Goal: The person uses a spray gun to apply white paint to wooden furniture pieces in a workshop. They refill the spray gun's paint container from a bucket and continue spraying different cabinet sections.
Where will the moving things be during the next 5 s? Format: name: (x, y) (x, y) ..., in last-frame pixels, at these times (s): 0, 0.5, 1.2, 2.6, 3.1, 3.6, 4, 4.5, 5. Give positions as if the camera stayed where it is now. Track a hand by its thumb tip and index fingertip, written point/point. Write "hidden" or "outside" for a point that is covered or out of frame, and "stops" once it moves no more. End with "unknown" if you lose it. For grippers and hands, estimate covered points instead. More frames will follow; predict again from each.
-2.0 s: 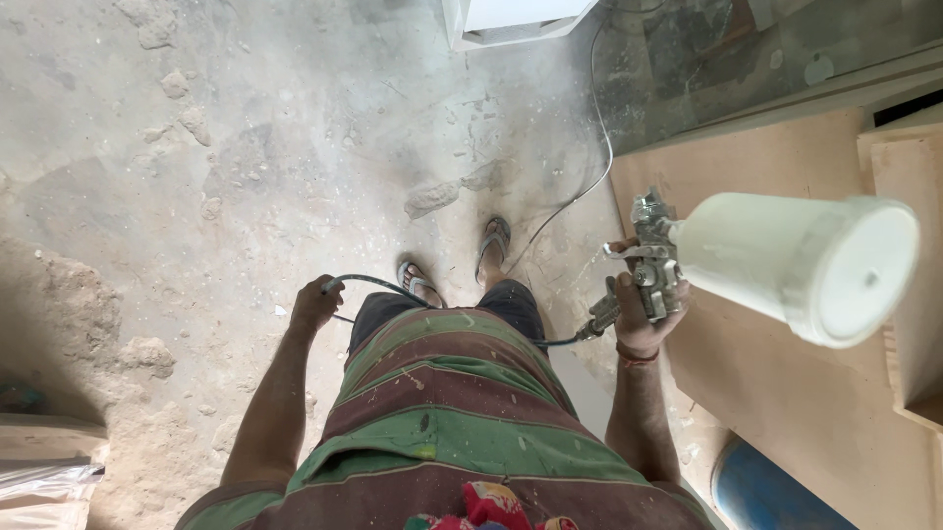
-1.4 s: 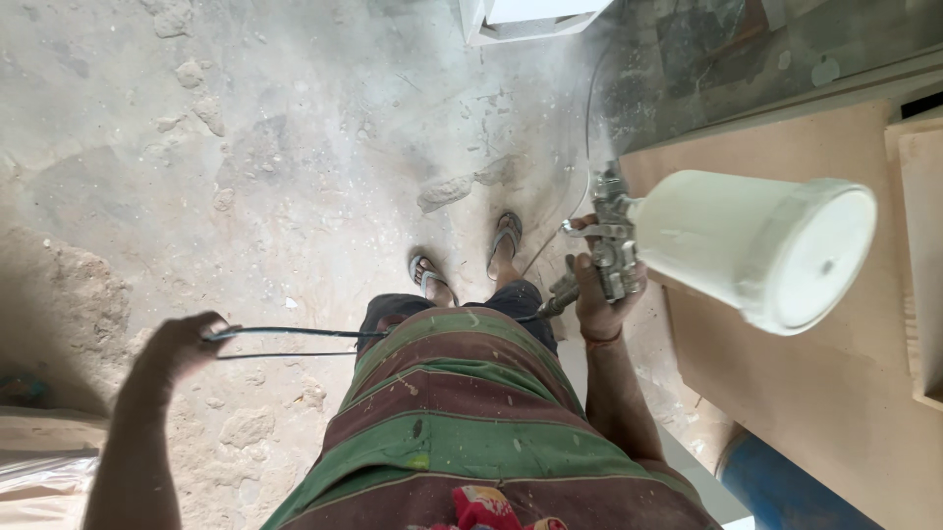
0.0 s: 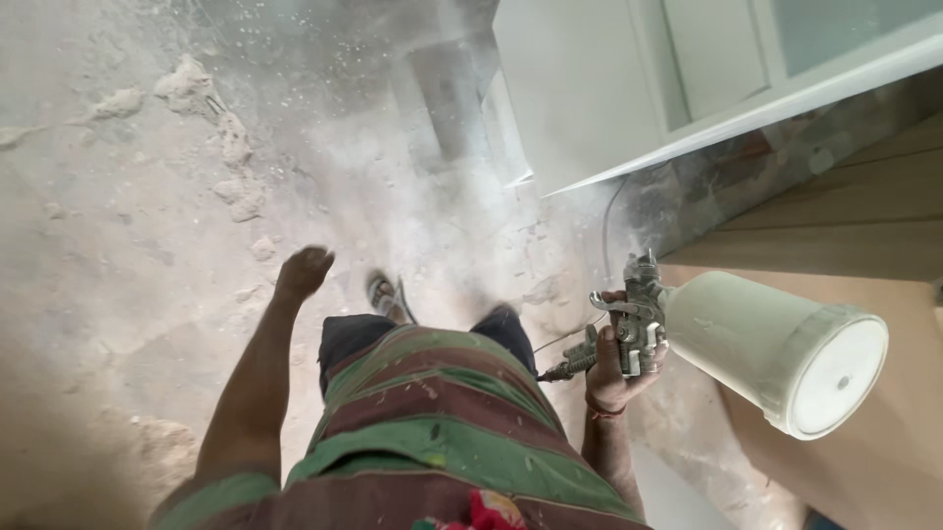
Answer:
spray gun with white paint cup: (722, 331) (696, 323) (557, 364) (514, 345) (496, 366) (495, 439) (494, 498) (490, 515) outside
thin dark air hose: (553, 344) (530, 275) (407, 130) (415, 123) (405, 148) (374, 218) (363, 313) (395, 297) (405, 352)
white cabinet door: (575, 88) (575, 88) (575, 88) hidden (538, 121) (499, 129) (476, 149) (466, 184) (457, 196)
left hand: (344, 245)/(335, 236) (424, 56)/(420, 48) outside unknown
right hand: (610, 329)/(639, 303) (593, 291)/(621, 268) (486, 317)/(526, 321) (445, 303)/(494, 314) (431, 320)/(473, 332) (435, 394)/(474, 398) (430, 450)/(469, 457) (430, 468)/(466, 477) (499, 504)/(535, 497)

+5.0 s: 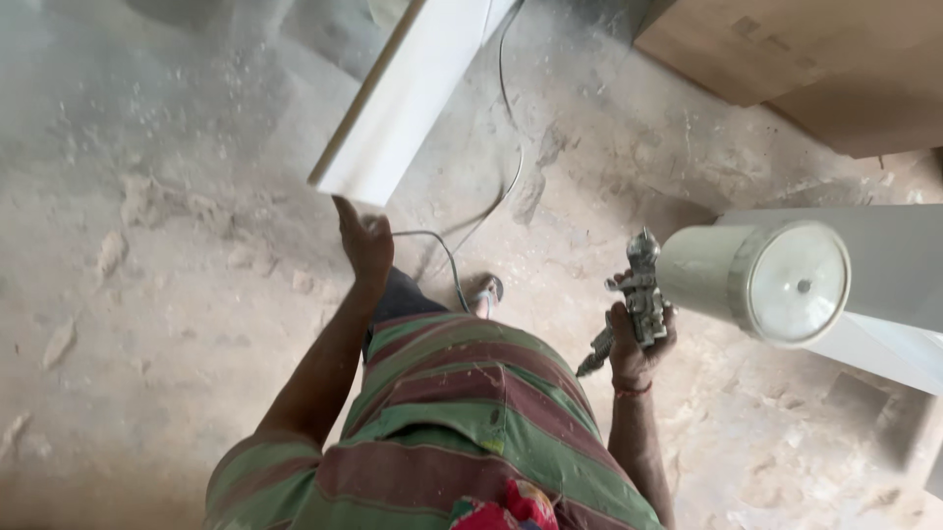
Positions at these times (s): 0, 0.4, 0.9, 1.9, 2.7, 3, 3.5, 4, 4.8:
spray gun with white paint cup: (700, 280) (718, 274) (710, 271) (742, 202) (706, 168) (707, 162) (683, 159) (604, 141) (689, 201)
thin dark air hose: (441, 241) (452, 257) (452, 256) (526, 267) (531, 239) (544, 236) (519, 237) (484, 274) (496, 267)
white cabinet door: (401, 100) (410, 119) (375, 105) (357, 10) outside outside outside (323, 4) outside
left hand: (380, 218)/(332, 189) (405, 222)/(350, 197) (335, 191)/(276, 157) (237, 78)/(169, 19) (204, 51)/(130, 2) (204, 54)/(133, 2) (201, 53)/(119, 8) (199, 56)/(122, 5) (224, 53)/outside
right hand: (616, 306)/(644, 277) (637, 307)/(663, 278) (633, 306)/(657, 276) (648, 213)/(676, 173) (628, 187)/(638, 156) (642, 180)/(648, 151) (611, 175)/(614, 155) (562, 178)/(567, 169) (608, 210)/(611, 195)

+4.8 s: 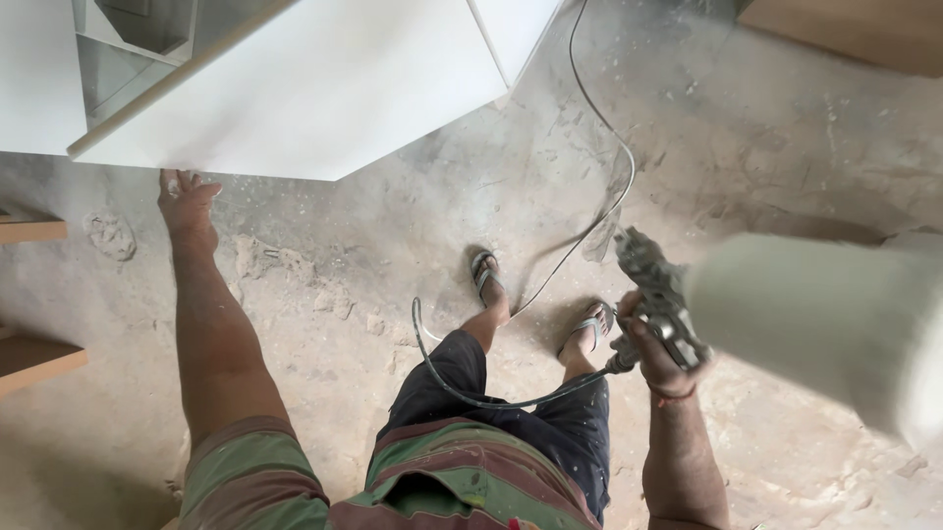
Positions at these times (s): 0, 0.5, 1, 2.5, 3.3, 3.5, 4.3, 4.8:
spray gun with white paint cup: (759, 317) (804, 396) (867, 327) outside (689, 23) (319, 174) outside (845, 245)
thin dark air hose: (479, 403) (451, 405) outside outside (457, 528) outside outside outside
white cabinet door: (324, 91) (317, 89) (310, 97) (236, 167) (256, 165) (248, 166) (241, 172) (263, 168)
left hand: (225, 175)/(160, 139) (227, 175)/(166, 139) (259, 210)/(203, 181) (272, 221)/(202, 200) (282, 224)/(217, 200) (284, 221)/(208, 200) (279, 221)/(202, 201) (285, 228)/(225, 203)
right hand: (635, 321)/(639, 301) (654, 368)/(675, 329) (691, 400)/(718, 368) outside (660, 286)/(663, 266) (426, 357)/(414, 360) (194, 457)/(85, 372) (722, 419)/(786, 384)

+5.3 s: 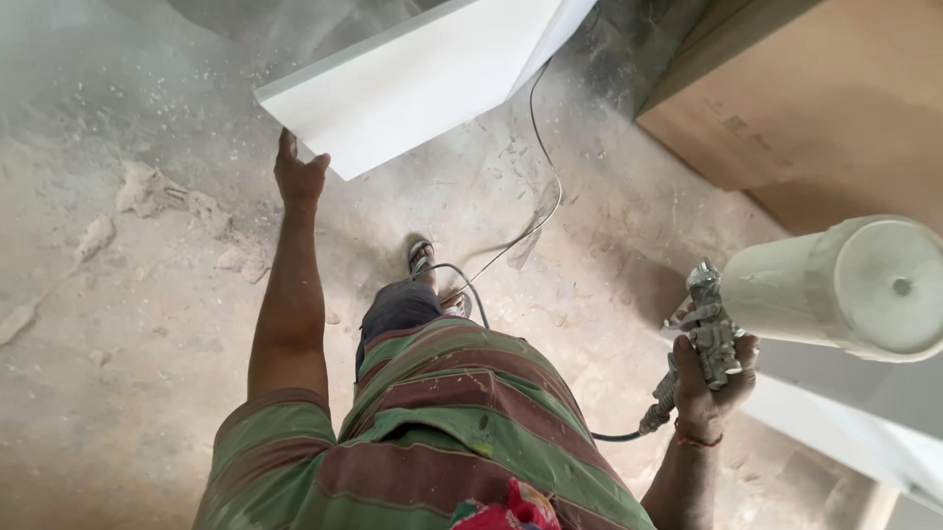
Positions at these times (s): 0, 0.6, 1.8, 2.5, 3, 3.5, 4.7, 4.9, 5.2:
spray gun with white paint cup: (774, 302) (769, 391) (711, 514) (373, 399) (139, 337) (11, 140) (245, 141) (243, 153) (303, 121)
thin dark air hose: (479, 302) (581, 501) (419, 394) (251, 436) (122, 458) (191, 320) (68, 100) (116, 70) (126, 20)
white cabinet door: (413, 81) (420, 126) (444, 159) stops
left hand: (330, 146)/(289, 105) (372, 197)/(311, 160) (476, 383)/(476, 354) (310, 524)/(251, 383) outside (159, 342)/(163, 337) outside/(3, 49) (60, 25)/(61, 31) outside
right hand: (682, 338)/(727, 307) (681, 416)/(721, 400) (614, 519)/(656, 502) (351, 455)/(347, 438) (149, 385)/(114, 393) (10, 188)/(7, 132) (179, 119)/(234, 127) (192, 121)/(246, 132) (244, 99)/(284, 94)

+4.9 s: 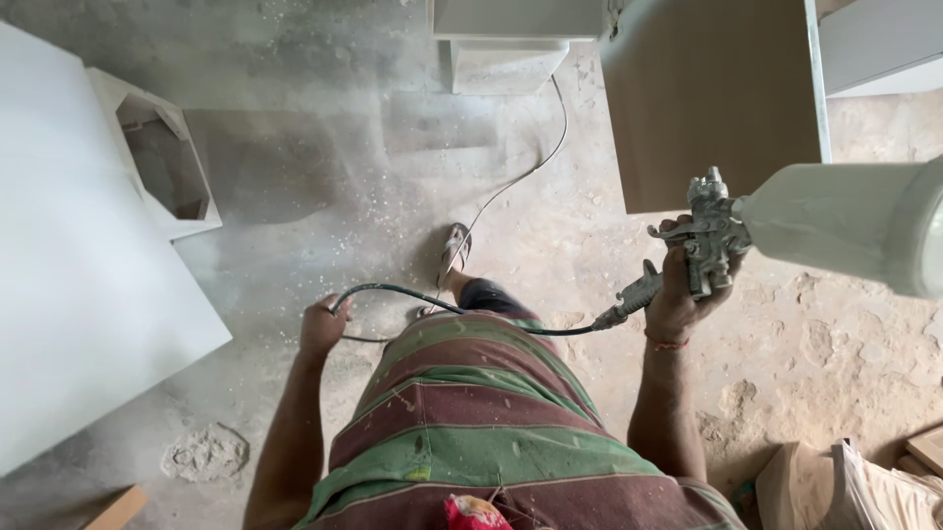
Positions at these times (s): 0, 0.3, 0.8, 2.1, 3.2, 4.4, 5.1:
spray gun with white paint cup: (788, 228) (747, 178) (686, 163) (582, 154) (555, 210) (544, 213) (585, 265)
thin dark air hose: (398, 290) (378, 253) (366, 193) (326, 319) (290, 329) (297, 319) (303, 338)
left hand: (351, 296)/(349, 301) (335, 227)/(324, 236) (346, 139)/(348, 134) (310, 273)/(305, 265) (286, 272)/(285, 261) (299, 271)/(299, 258) (301, 285)/(300, 272)
right hand: (675, 248)/(728, 219) (650, 208)/(688, 177) (600, 190)/(632, 162) (522, 195)/(527, 179) (491, 223)/(514, 212) (489, 236)/(502, 227) (507, 250)/(516, 229)

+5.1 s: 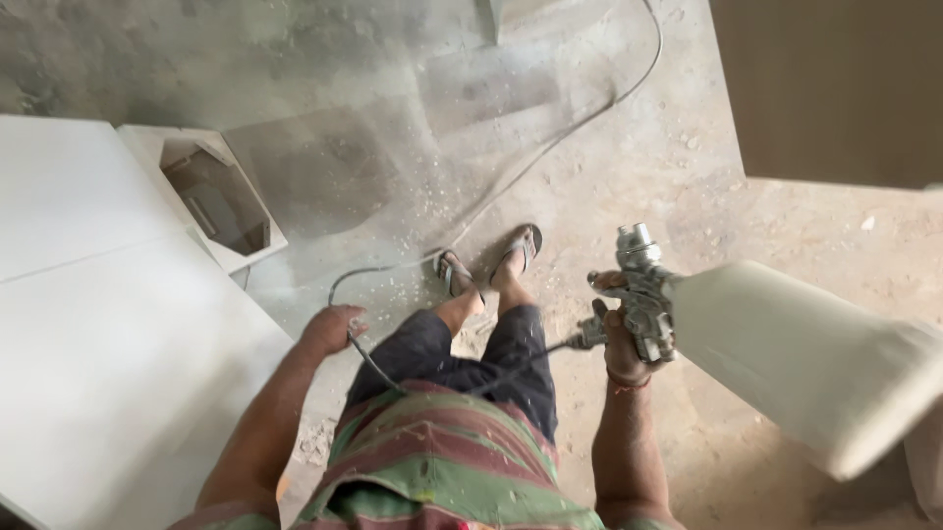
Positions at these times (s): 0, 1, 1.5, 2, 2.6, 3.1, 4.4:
spray gun with white paint cup: (729, 331) (586, 238) (569, 236) (644, 238) (655, 228) (588, 243) (621, 230)
thin dark air hose: (386, 377) (403, 351) (395, 348) (407, 337) (409, 332) (400, 349) (417, 349)
left hand: (373, 323)/(369, 306) (397, 305)/(396, 283) (393, 304)/(391, 286) (402, 299)/(401, 281) (405, 297)/(403, 280) (392, 305)/(397, 281) (409, 294)/(406, 276)
right hand: (610, 307)/(621, 283) (535, 245)/(544, 230) (519, 242)/(533, 228) (585, 231)/(601, 222) (596, 220)/(611, 212) (533, 247)/(544, 233) (562, 246)/(574, 227)

